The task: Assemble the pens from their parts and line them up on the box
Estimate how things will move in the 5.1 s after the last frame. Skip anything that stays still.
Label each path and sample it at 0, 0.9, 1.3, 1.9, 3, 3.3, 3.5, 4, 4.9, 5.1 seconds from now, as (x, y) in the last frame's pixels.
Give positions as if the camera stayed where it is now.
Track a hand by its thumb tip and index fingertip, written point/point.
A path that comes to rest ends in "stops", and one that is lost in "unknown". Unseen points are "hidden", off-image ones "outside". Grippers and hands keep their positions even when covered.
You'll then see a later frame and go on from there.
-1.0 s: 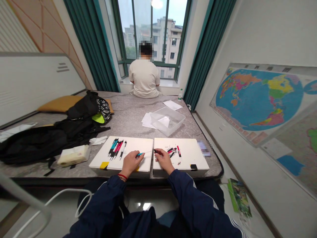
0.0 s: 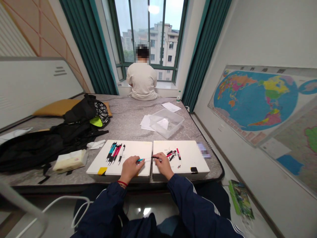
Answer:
teal pen barrel: (140, 161) (144, 160) (143, 160) (141, 160) (141, 161) (144, 161) (145, 161) (146, 161) (149, 158) (150, 159)
left hand: (143, 160)/(139, 164) (147, 160)/(146, 159) (146, 160)/(145, 161) (145, 160)/(146, 158) (145, 160)/(146, 159) (146, 162)/(148, 161) (147, 164)/(148, 157) (148, 164)/(148, 161) (148, 161)/(151, 157) (149, 161)/(152, 158)

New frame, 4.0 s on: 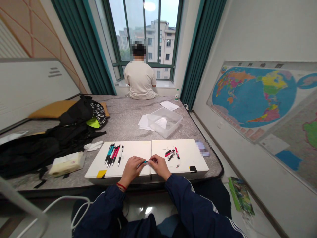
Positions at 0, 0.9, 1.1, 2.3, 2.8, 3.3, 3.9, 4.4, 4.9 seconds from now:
teal pen barrel: (144, 162) (147, 159) (148, 159) (148, 159) (147, 159) (147, 160) (136, 157) (135, 157) (134, 155)
black pen grip section: (150, 162) hidden hidden hidden hidden hidden (134, 149) (134, 148) (129, 150)
left hand: (146, 165)/(146, 162) (146, 162)/(149, 157) (147, 162)/(150, 158) (146, 162)/(149, 158) (146, 162)/(149, 158) (147, 162)/(148, 158) (137, 154)/(137, 152) (136, 154)/(137, 152) (134, 152)/(135, 151)
right hand: (149, 161)/(150, 161) (152, 157)/(151, 163) (151, 158)/(153, 157) (152, 158)/(153, 164) (151, 158)/(154, 163) (151, 158)/(153, 162) (165, 149)/(164, 151) (169, 155)/(168, 159) (169, 157)/(167, 159)

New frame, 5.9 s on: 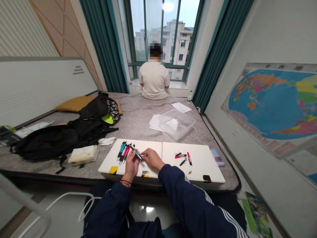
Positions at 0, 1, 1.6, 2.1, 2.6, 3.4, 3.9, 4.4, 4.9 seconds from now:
teal pen barrel: (138, 155) (145, 152) (150, 152) stops
black pen grip section: (132, 148) (137, 149) (142, 149) stops
left hand: (135, 151)/(137, 151) (143, 150)/(143, 150) (148, 151)/(147, 149) stops
right hand: (144, 158)/(140, 155) (153, 159)/(151, 160) (158, 154)/(158, 152) (158, 153)/(158, 152) (159, 152)/(159, 152) (158, 152)/(157, 155) (156, 154)/(156, 156) (158, 153)/(156, 158) (158, 153)/(156, 160)

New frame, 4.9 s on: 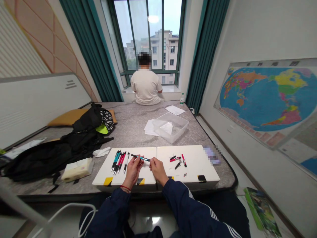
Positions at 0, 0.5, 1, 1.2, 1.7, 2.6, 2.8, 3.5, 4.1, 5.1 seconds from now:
teal pen barrel: (143, 159) (142, 159) (139, 163) (140, 164) (139, 166) (141, 165) (141, 164) (141, 164) (148, 167) (149, 168)
black pen grip section: (134, 156) (134, 156) (137, 154) (137, 154) (141, 155) (143, 156) (143, 156) (144, 156) (152, 160) (155, 163)
left hand: (139, 158)/(139, 156) (140, 158)/(139, 156) (138, 158)/(140, 156) (139, 158)/(141, 157) (141, 159)/(144, 158) (143, 161)/(145, 160) (143, 160)/(146, 160) (144, 161)/(147, 160) (151, 166)/(152, 164) (153, 168)/(154, 166)
right hand: (151, 159)/(150, 166) (151, 160)/(150, 165) (142, 171)/(141, 162) (141, 174)/(141, 163) (146, 166)/(143, 165) (182, 166)/(180, 169) (182, 166)/(182, 170) (174, 161)/(170, 160) (159, 158)/(159, 158) (159, 159)/(159, 157)

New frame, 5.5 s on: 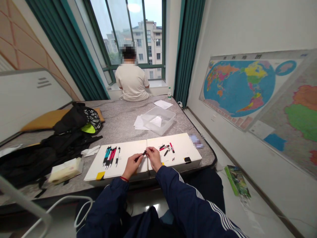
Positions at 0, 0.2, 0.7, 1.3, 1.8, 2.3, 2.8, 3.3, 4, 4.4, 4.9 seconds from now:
teal pen barrel: (140, 157) (139, 156) (137, 154) (136, 153) (137, 154) (139, 155) (140, 159) (139, 152) (123, 152) (120, 152) (117, 151)
black pen grip section: (145, 153) (144, 152) (142, 152) (140, 151) (142, 153) (143, 154) (145, 157) (146, 152) (125, 161) hidden hidden
small silver pen tip: (147, 151) (146, 150) (145, 152) hidden hidden hidden hidden hidden (127, 165) hidden hidden
left hand: (143, 157)/(144, 156) (142, 156)/(144, 154) (139, 155)/(141, 152) (137, 157)/(140, 151) (138, 157)/(141, 152) (141, 157)/(144, 152) (142, 162)/(143, 156) (131, 146)/(143, 150) (126, 155)/(125, 158) (120, 156)/(120, 155) (119, 157)/(117, 150)
right hand: (147, 149)/(147, 149) (147, 149)/(146, 149) (145, 150)/(146, 153) (143, 150)/(143, 153) (144, 149)/(143, 157) (145, 148)/(145, 154) (148, 148)/(146, 154) (149, 147)/(148, 151) (143, 152)/(141, 153) stops

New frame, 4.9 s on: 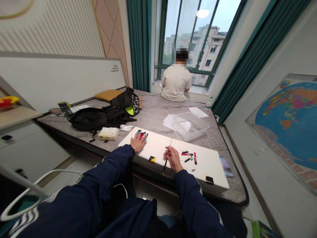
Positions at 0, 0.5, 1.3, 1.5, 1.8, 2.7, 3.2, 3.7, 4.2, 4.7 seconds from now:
left hand: (146, 141)/(146, 135) (144, 139)/(144, 134) (162, 150)/(164, 150) (162, 150)/(164, 149) (163, 150)/(165, 148) (163, 150)/(165, 150) (184, 155)/(183, 154) (184, 154)/(183, 153) (182, 153)/(182, 155) (182, 154)/(181, 155)
right hand: (169, 147)/(166, 148) (169, 146)/(166, 148) (191, 140)/(191, 146) (195, 150)/(195, 153) (194, 158)/(192, 158) (204, 156)/(204, 155) stops

